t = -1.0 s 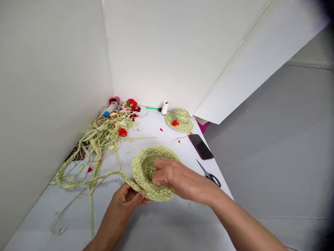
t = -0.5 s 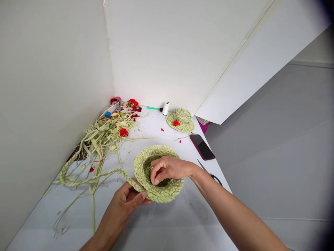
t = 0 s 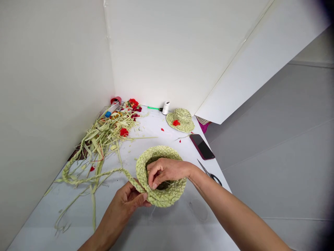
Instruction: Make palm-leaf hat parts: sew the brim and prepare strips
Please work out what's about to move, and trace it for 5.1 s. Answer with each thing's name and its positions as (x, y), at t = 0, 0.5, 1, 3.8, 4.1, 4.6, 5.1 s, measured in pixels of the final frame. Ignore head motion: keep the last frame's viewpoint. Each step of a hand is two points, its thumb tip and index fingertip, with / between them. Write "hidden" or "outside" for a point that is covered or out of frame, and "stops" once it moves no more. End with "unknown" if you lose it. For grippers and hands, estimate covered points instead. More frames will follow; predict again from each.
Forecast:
sewing needle with white thread: (152, 189) (152, 189) (152, 189) (247, 214) (169, 209) (150, 237) (208, 190)
left hand: (149, 190)/(150, 185) (149, 189)/(150, 183) (149, 189)/(150, 184) (158, 195)/(152, 198) (158, 194)/(153, 197) (160, 194)/(154, 203) (152, 198)/(154, 200)
right hand: (152, 191)/(152, 190) (153, 188)/(152, 189) (157, 187)/(150, 188) (238, 213)/(224, 202) (172, 211)/(159, 219) (155, 246)/outside (211, 192)/(199, 186)

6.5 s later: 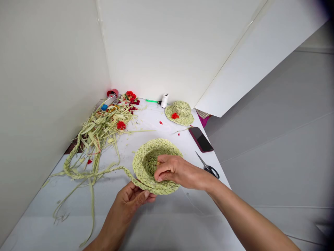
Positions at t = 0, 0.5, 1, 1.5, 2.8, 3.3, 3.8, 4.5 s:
sewing needle with white thread: (156, 181) (154, 185) (156, 181) (150, 191) (242, 213) (242, 215) (242, 217) (157, 217)
left hand: (150, 189)/(151, 184) (151, 189)/(153, 184) (149, 186)/(152, 184) (150, 187)/(153, 182) (157, 190)/(159, 191) (157, 189)/(158, 190) (160, 194)/(161, 192) (165, 193)/(161, 208)
right hand: (158, 178)/(159, 186) (155, 183)/(154, 187) (158, 179)/(157, 183) (155, 183)/(150, 184) (222, 210)/(206, 203) unknown

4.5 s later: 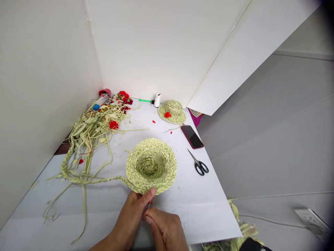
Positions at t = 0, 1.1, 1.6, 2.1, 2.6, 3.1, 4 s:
sewing needle with white thread: (148, 209) (162, 182) (153, 179) (151, 179) (149, 182) (149, 181) (143, 193)
left hand: (155, 186)/(152, 201) (141, 187)/(143, 181) (139, 187)/(143, 181) (140, 186)/(143, 181) (141, 187)/(144, 181) (142, 186)/(144, 180) (144, 189)/(146, 182)
right hand: (148, 219)/(144, 231) (169, 178)/(170, 188) (164, 174)/(168, 185) (153, 175)/(155, 183) (150, 181)/(148, 184) (151, 179)/(149, 182) (152, 200)/(145, 196)

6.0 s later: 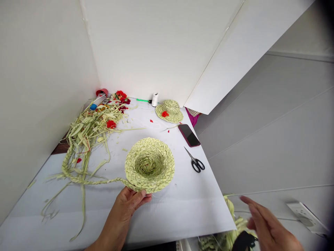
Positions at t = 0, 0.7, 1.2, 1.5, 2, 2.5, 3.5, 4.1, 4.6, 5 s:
sewing needle with white thread: (248, 204) (143, 208) (207, 182) (174, 175) (144, 177) (143, 179) (142, 178) (141, 178) (142, 186) (141, 192)
left hand: (146, 187)/(147, 186) (149, 187)/(148, 188) (136, 186)/(141, 183) (135, 187)/(137, 182) (135, 188)/(135, 181) (134, 189)/(136, 180) (135, 188)/(137, 180) (137, 188)/(140, 181) (140, 189)/(141, 183) (141, 188)/(144, 184)
right hand: (236, 203)/(230, 194) (144, 220)/(143, 232) (208, 185)/(201, 179) (179, 184)/(176, 187) (155, 175)/(153, 186) (151, 173)/(159, 182) (144, 175)/(145, 180) (140, 179)/(138, 177) (144, 187)/(141, 189) (151, 200)/(144, 198)

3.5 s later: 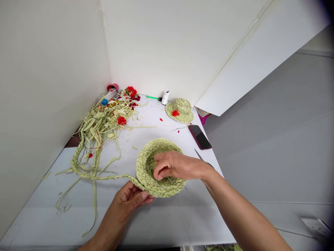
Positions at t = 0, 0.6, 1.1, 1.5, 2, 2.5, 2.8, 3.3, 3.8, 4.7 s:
sewing needle with white thread: (156, 181) (156, 181) (157, 190) (156, 196) (188, 204) (217, 210) (173, 205) (213, 211) (257, 217) (156, 216)
left hand: (150, 191)/(149, 182) (152, 192)/(153, 183) (154, 193)/(154, 185) (157, 193)/(158, 187) (154, 186)/(151, 186) (157, 190)/(153, 185) (156, 189)/(153, 187) (158, 189)/(154, 187) (157, 191)/(153, 187) (161, 190)/(157, 189)
right hand: (158, 178)/(160, 183) (155, 182)/(152, 180) (160, 192)/(157, 193) (166, 205)/(159, 202) unknown

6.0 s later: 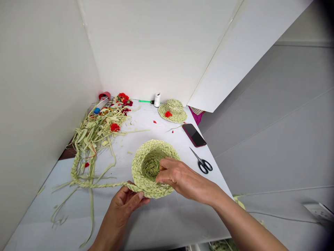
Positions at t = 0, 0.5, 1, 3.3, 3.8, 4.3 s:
sewing needle with white thread: (156, 182) (154, 183) (154, 181) hidden (157, 237) hidden
left hand: (144, 190)/(143, 186) (145, 190)/(144, 186) (144, 189)/(145, 186) (145, 189)/(144, 191) (147, 189)/(146, 189) (151, 193)/(147, 191)
right hand: (167, 176)/(171, 189) (155, 179)/(153, 185) (157, 176)/(156, 183) unknown

